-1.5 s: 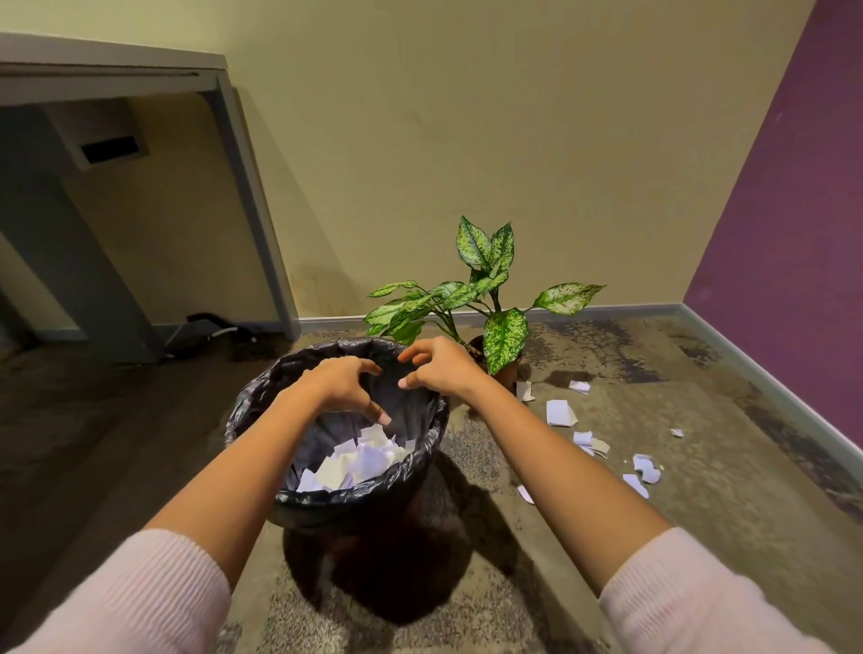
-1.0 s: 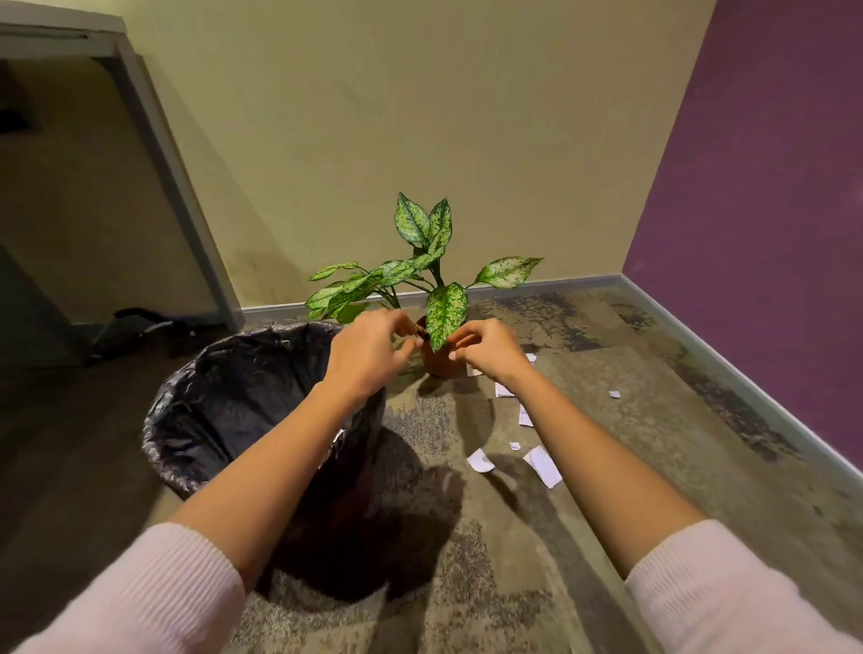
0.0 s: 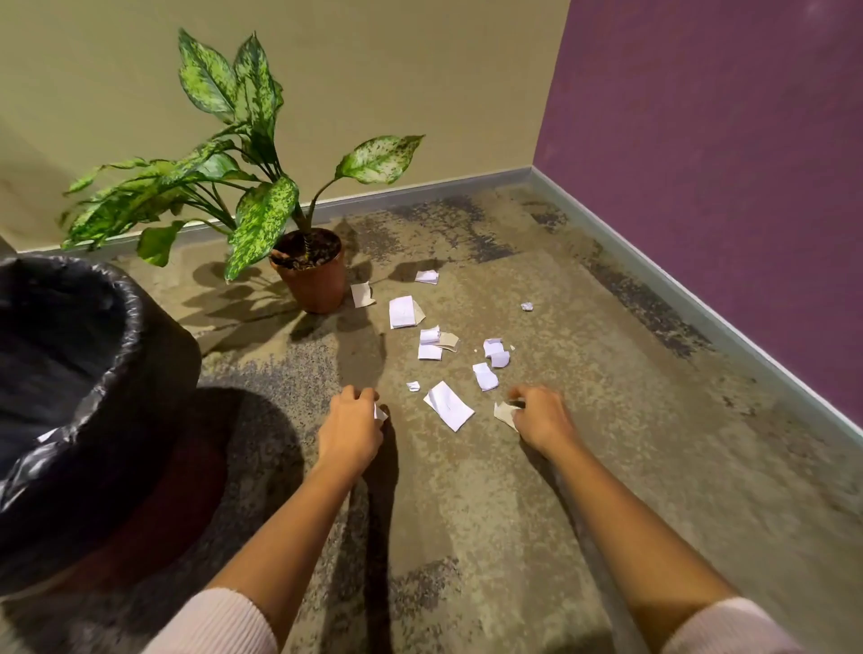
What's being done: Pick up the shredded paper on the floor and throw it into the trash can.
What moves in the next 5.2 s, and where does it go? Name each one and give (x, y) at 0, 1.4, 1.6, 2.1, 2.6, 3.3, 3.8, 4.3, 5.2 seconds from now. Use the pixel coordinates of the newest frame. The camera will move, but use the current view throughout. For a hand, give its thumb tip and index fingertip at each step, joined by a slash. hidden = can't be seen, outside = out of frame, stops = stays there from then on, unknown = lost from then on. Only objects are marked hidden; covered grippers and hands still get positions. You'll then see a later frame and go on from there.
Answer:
white and beige paper scraps bunch: (449, 405) (444, 408) (444, 408) (447, 411) (520, 356) (483, 380) (476, 379) (467, 355) (449, 352)
small white paper scraps bunch: (379, 414) (416, 397) (416, 397) (418, 398) (425, 410) (407, 416) (409, 417) (419, 366) (432, 342)
curled white paper scraps: (496, 353) (496, 353) (496, 353) (496, 353) (496, 353) (496, 353) (477, 352) (470, 338) hidden
left hand: (375, 424)/(371, 400) (416, 400)/(406, 376) (415, 401)/(403, 378) (413, 396)/(411, 385) (460, 385)/(454, 378) (414, 420)/(410, 400) (411, 418)/(408, 408) (427, 368)/(413, 337) (432, 353)/(429, 339)
right hand: (520, 411)/(509, 399) (452, 405)/(456, 395) (452, 408)/(456, 397) (448, 411)/(454, 398) (519, 356)/(522, 352) (485, 381)/(491, 358) (486, 378)/(483, 360) (462, 359)/(477, 319) (448, 354)/(452, 330)

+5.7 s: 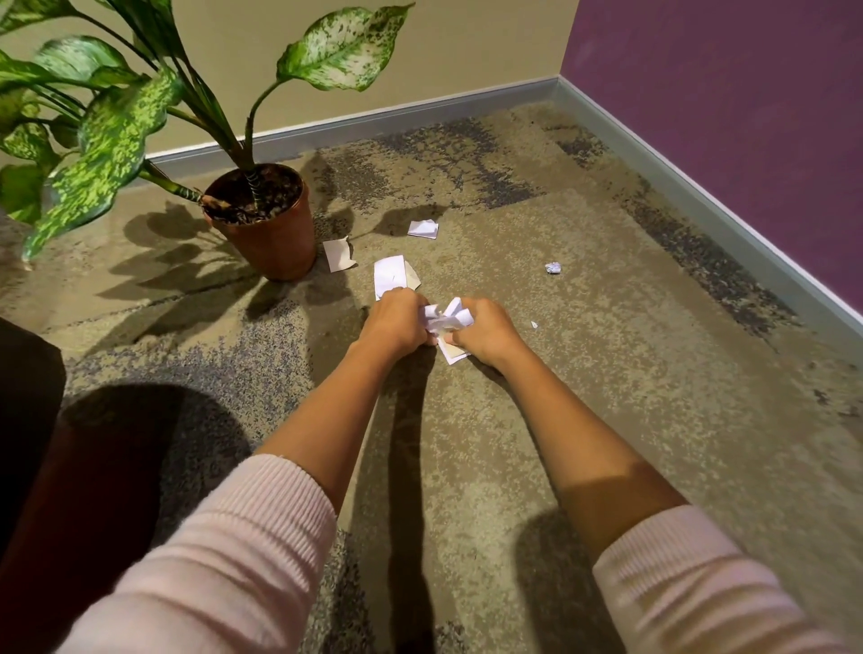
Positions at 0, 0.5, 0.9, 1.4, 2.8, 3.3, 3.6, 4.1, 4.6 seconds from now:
white and beige paper scraps bunch: (452, 330) (472, 374) (458, 444) (184, 278) hidden hidden hidden hidden hidden
small white paper scraps bunch: (430, 317) (405, 351) (351, 375) (74, 243) hidden hidden hidden hidden hidden
left hand: (432, 341)/(424, 326) (415, 365)/(408, 359) (355, 393)/(347, 397) (102, 298)/(47, 303) outside (137, 287)/(155, 283) (381, 395)/(396, 387) (464, 353)/(467, 346) (484, 321)/(486, 317)
right hand: (446, 340)/(445, 322) (458, 382)/(464, 374) (445, 450)/(448, 435) (151, 290)/(160, 259) outside (374, 334)/(348, 341) (514, 380)/(488, 377) (559, 370)/(547, 369) (528, 325)/(529, 320)

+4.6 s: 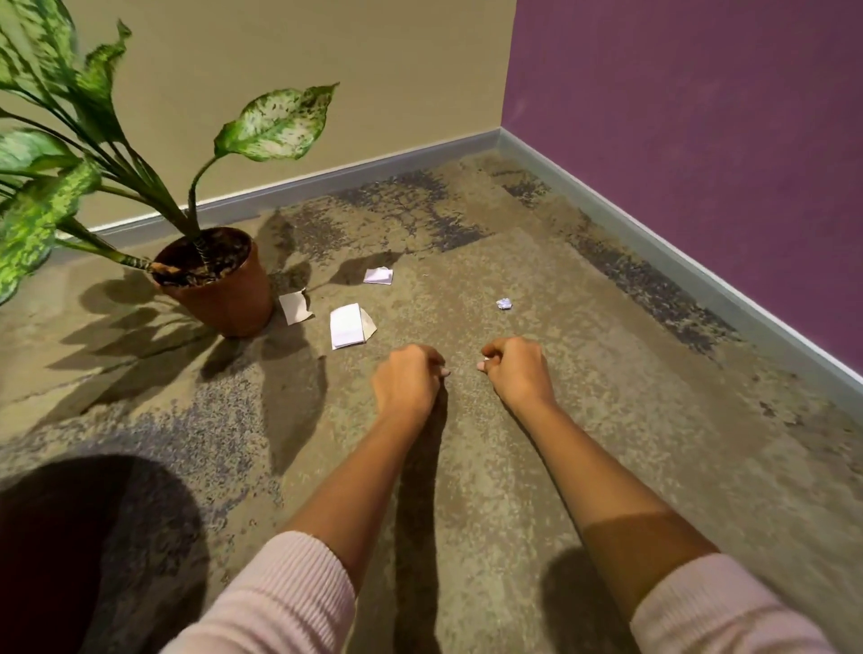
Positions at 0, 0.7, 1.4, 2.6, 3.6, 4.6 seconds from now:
folded square white paper: (351, 325) (346, 317) hidden (325, 362) (350, 505) (403, 488)
beige paper scrap: (295, 306) (295, 306) (295, 306) (316, 298) (389, 448) (425, 484)
small folded white paper scrap: (379, 275) (379, 275) (379, 275) (371, 278) (422, 443) (438, 462)
left hand: (438, 362)/(440, 357) (378, 341)/(374, 340) (365, 335)/(366, 332) (325, 348)/(319, 338) (370, 496)/(377, 484) (383, 484)/(404, 477)
right hand: (482, 362)/(483, 357) (492, 329)/(492, 332) (502, 315)/(489, 308) (389, 307)/(377, 298) (445, 453)/(424, 453) (461, 467)/(450, 447)

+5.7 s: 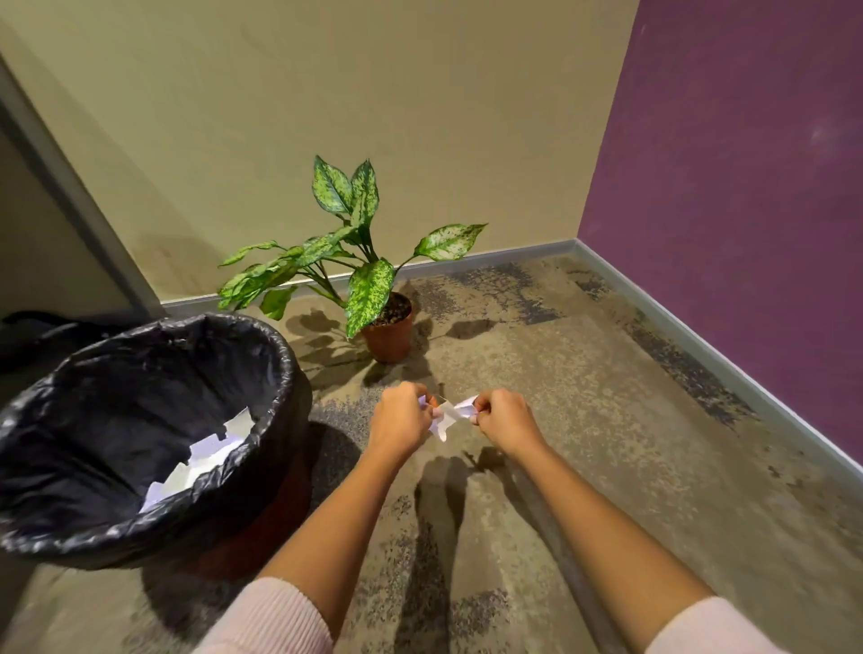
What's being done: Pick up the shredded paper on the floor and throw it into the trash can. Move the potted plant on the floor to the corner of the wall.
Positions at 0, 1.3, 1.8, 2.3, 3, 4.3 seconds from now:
left hand: (433, 406)/(428, 411) (193, 363)/(191, 363) (336, 318)/(322, 325) (474, 395)/(470, 390) (466, 434)/(444, 398) (383, 303)/(395, 314)
right hand: (472, 412)/(469, 415) (214, 358)/(225, 358) (351, 314)/(355, 317) (494, 373)/(488, 376) (498, 409)/(498, 402) (419, 297)/(410, 303)

